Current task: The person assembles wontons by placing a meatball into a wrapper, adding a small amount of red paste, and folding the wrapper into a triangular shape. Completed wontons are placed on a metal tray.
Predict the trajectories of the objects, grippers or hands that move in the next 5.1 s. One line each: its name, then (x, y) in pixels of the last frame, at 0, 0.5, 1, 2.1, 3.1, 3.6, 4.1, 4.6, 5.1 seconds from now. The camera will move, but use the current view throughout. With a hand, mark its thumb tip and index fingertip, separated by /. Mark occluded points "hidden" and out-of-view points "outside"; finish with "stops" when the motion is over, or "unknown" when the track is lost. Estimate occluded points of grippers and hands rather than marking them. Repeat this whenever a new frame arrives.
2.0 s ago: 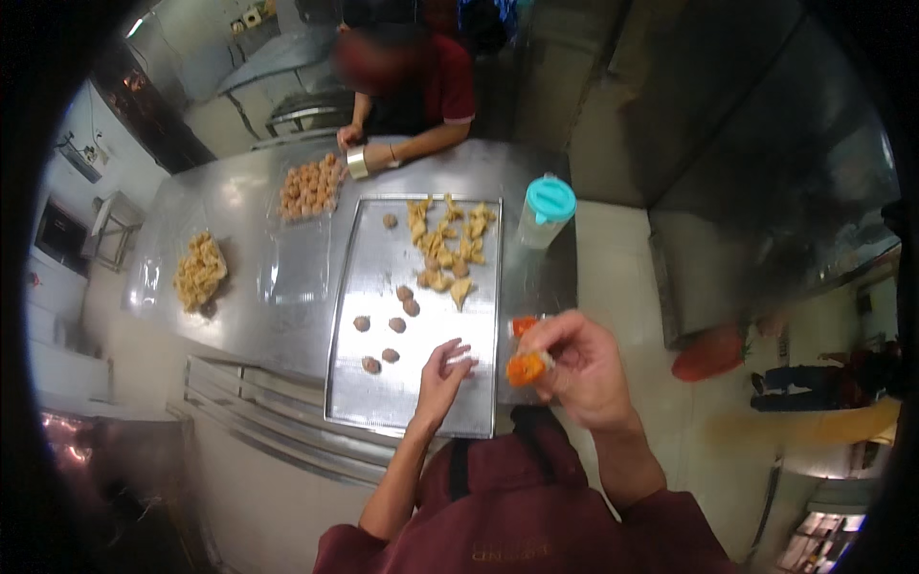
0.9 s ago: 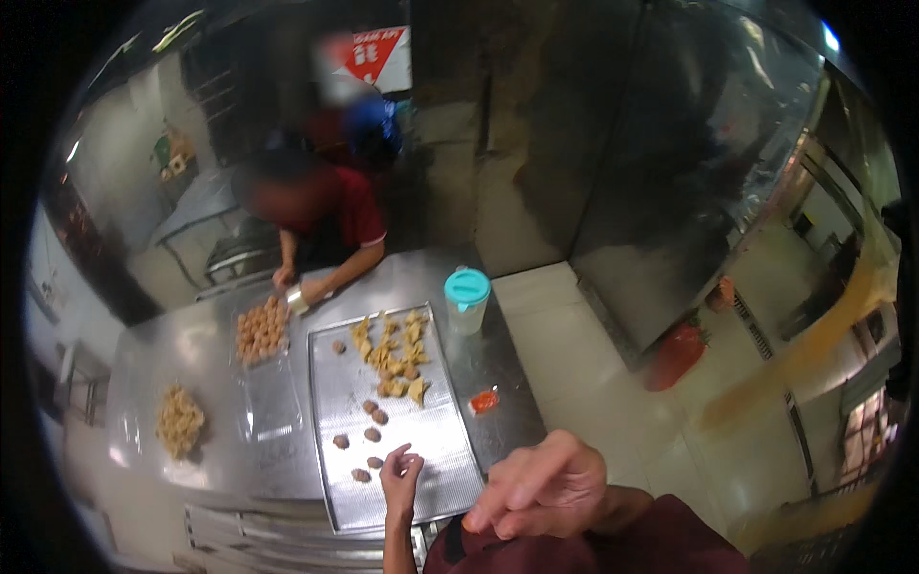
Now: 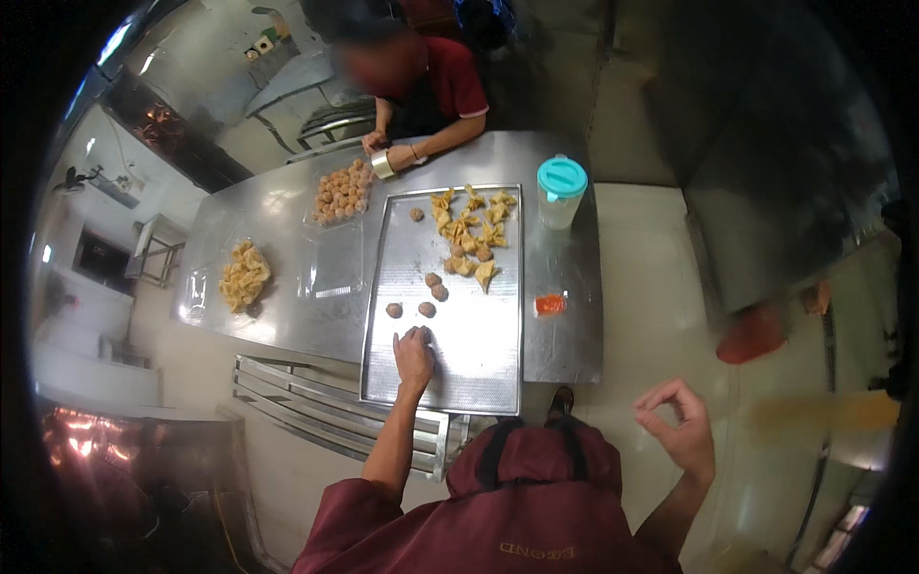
brown fried meatball: (434, 339) (454, 342) (466, 375) (466, 368) (442, 339) (419, 343) (416, 345) (423, 347) (416, 336)
brown fried meatball: (402, 347) (402, 347) (402, 347) (422, 355) hidden hidden hidden hidden hidden
left hand: (426, 343)/(425, 331) (466, 340)/(456, 328) (475, 373)/(469, 368) (436, 358)/(428, 344) (448, 348)/(455, 334) (432, 351)/(437, 334) (432, 354)/(435, 337) (435, 352)/(439, 339) (433, 351)/(434, 325)
right hand: (641, 411)/(652, 404) (621, 378)/(623, 367) (530, 399)/(530, 384) (479, 379)/(471, 361) (458, 350)/(463, 331) (441, 355)/(445, 334) (441, 357)/(443, 336) (445, 354)/(449, 340) (445, 346)/(448, 325)

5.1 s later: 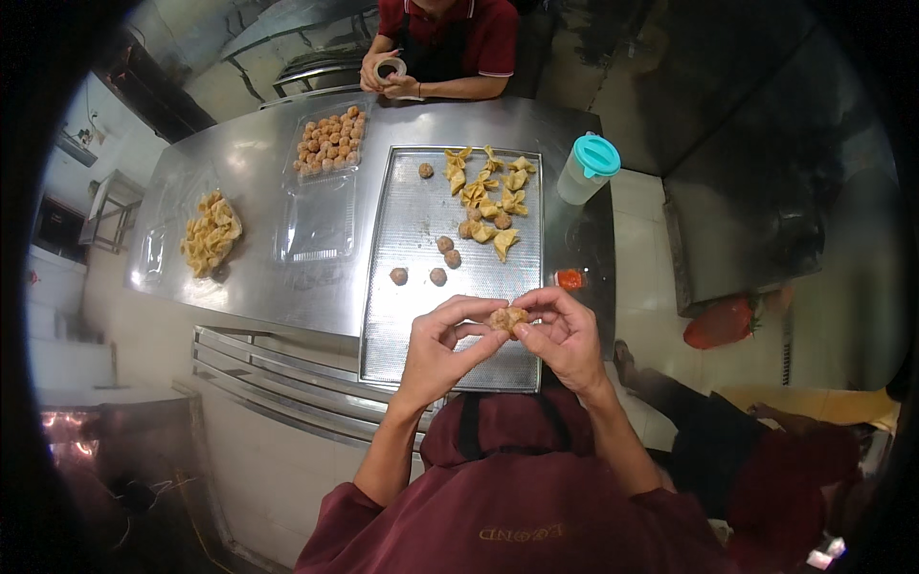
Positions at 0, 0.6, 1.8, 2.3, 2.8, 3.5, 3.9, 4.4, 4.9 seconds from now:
brown fried meatball: (507, 319) (503, 320) (491, 321) (500, 320) (505, 317) (485, 303) (480, 330) stops
torn meatball half: hidden hidden hidden hidden hidden (526, 324) (569, 289) (576, 279) (577, 277)
left hand: (501, 334)/(502, 303) (491, 329)/(491, 305) (486, 335)/(473, 295) (493, 336)/(485, 297) (492, 332)/(484, 299) (479, 309)/(473, 291) (489, 328)/(483, 321) (490, 336)/(483, 327) (490, 337)/(484, 328)
right hand: (517, 328)/(516, 304) (515, 334)/(510, 311) (501, 338)/(499, 306) (506, 338)/(507, 307) (510, 331)/(514, 308) (510, 331)/(519, 311) (565, 298)/(569, 285) (578, 281)/(580, 273) (583, 278)/(582, 269)

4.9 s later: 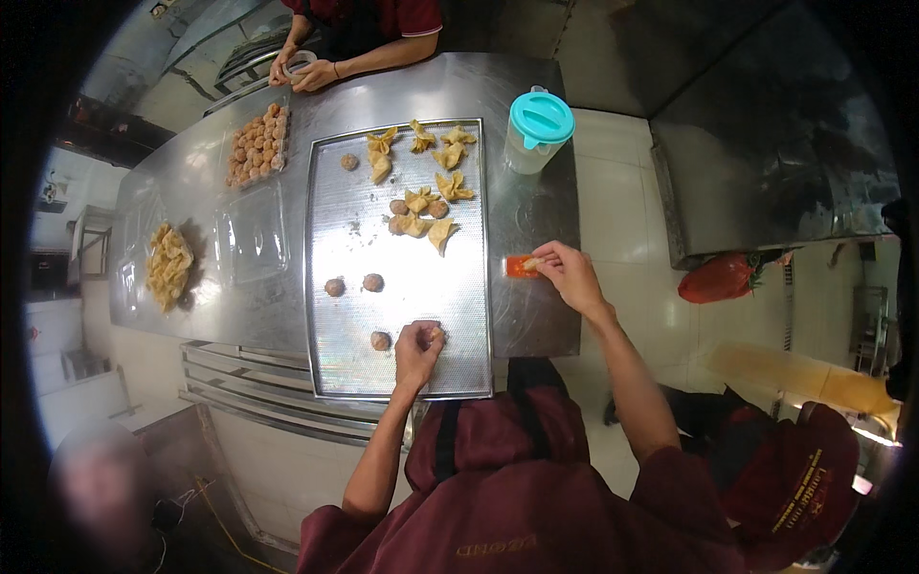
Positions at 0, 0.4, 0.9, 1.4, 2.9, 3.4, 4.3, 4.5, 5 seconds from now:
brown fried meatball: (434, 336) (433, 334) (435, 335) (442, 338) (435, 391) (443, 396) (459, 345) (475, 350) (471, 338)
left hand: (441, 336)/(435, 326) (442, 337)/(436, 326) (441, 334)/(436, 326) (437, 346)/(438, 325) (426, 402)/(416, 358) (435, 409)/(420, 359) (452, 342)/(443, 309) (469, 350)/(463, 320) (477, 352)/(469, 317)
right hand: (538, 265)/(537, 254) (553, 281)/(549, 262) outside (456, 371)/(462, 336) (441, 414)/(445, 378) (448, 411)/(450, 384) (466, 373)/(473, 343) (483, 375)/(491, 351) (494, 374)/(499, 356)

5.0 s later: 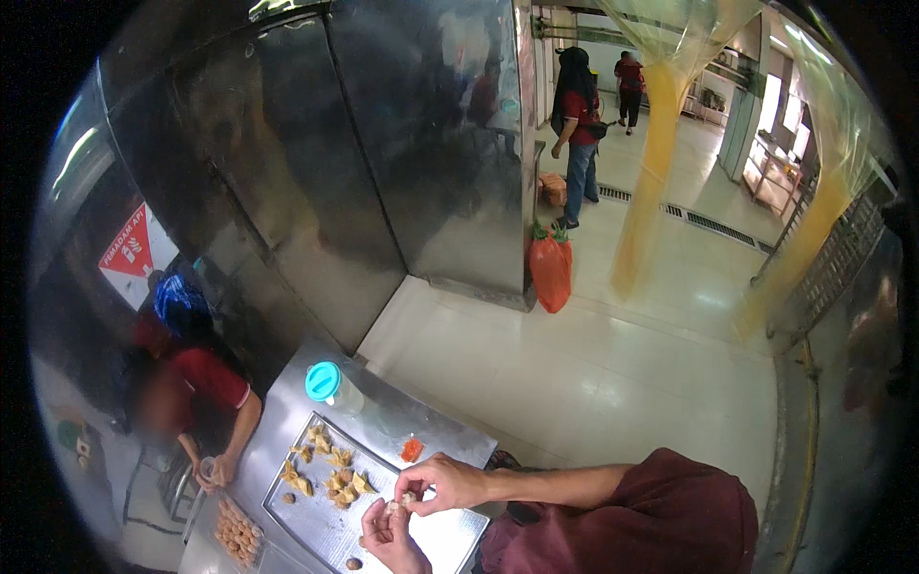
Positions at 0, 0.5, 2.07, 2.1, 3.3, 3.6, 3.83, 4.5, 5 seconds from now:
brown fried meatball: (392, 507) (397, 500) (438, 464) (439, 465) (385, 485) (383, 481) (382, 473) (411, 450) (416, 460)
left hand: (400, 509)/(381, 500) (408, 500)/(383, 490) (443, 468)/(434, 462) (443, 468)/(435, 463) (392, 489)/(380, 483) (388, 486)/(379, 477) (385, 481)/(377, 474) (413, 473)/(401, 472) (427, 469)/(406, 468)
right hand: (410, 507)/(403, 499) (417, 495)/(409, 484) (417, 443)/(417, 440) (417, 444)/(417, 440) (365, 482)/(372, 482) (364, 469)/(355, 447) (389, 479)/(380, 463) (413, 448)/(409, 443) (420, 460)/(421, 458)

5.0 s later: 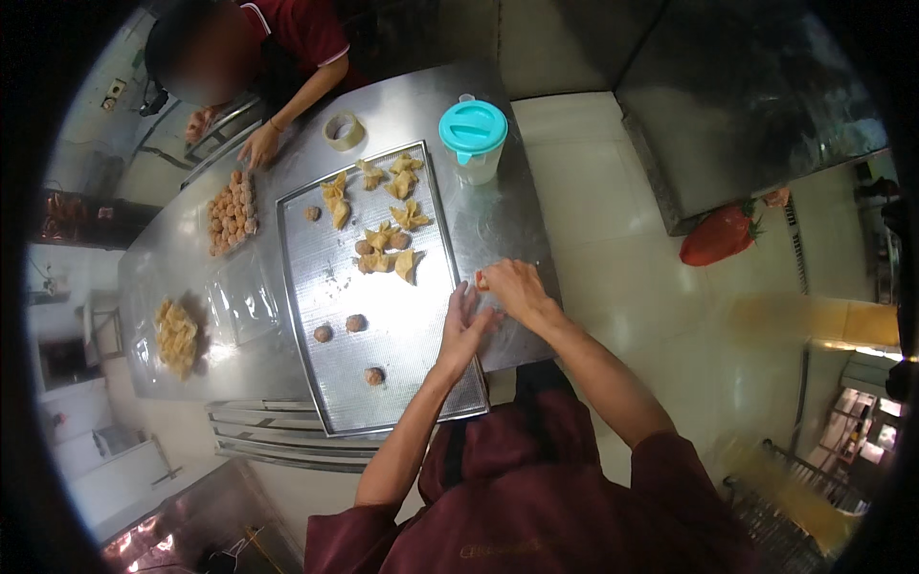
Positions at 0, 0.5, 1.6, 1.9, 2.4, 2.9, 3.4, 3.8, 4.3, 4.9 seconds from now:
brown fried meatball: (375, 376) (375, 376) hidden hidden hidden hidden (413, 355) (422, 357) (422, 359) (424, 366)
left hand: (487, 308)/(465, 281) (484, 310)/(461, 282) (386, 328)/(378, 303) (390, 332)/(383, 309) (395, 369)/(370, 341) (388, 374)/(377, 363) (378, 398)/(378, 368) (384, 409)/(382, 376) stops
right hand: (487, 288)/(488, 284) (499, 275)/(498, 268) unknown

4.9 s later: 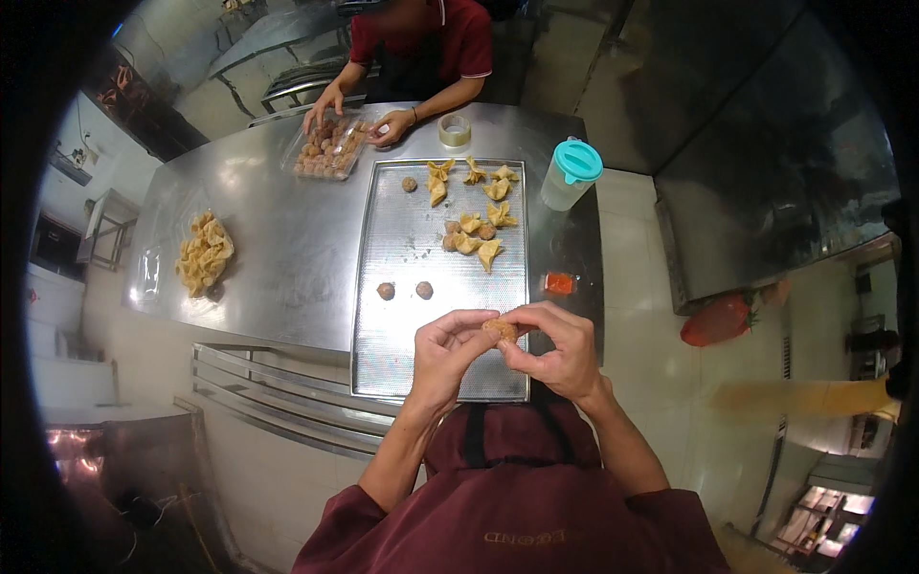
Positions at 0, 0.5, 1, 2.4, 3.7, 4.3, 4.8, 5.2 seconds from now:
brown fried meatball: (500, 331) (500, 329) (498, 327) (504, 324) (525, 317) (528, 317) (522, 308) (515, 300)
left hand: (493, 333)/(492, 315) (495, 327)/(496, 309) (492, 330)/(494, 309) (496, 336)/(495, 314) (509, 329)/(511, 305) (503, 317)/(512, 300) (502, 309)/(512, 294) (513, 304)/(518, 295)
right hand: (504, 345)/(508, 317) (506, 345)/(504, 311) (505, 345)/(503, 311) (516, 342)/(514, 315) (537, 333)/(533, 303) (549, 334)/(548, 305) (554, 335)/(563, 311) (594, 293)/(599, 277)

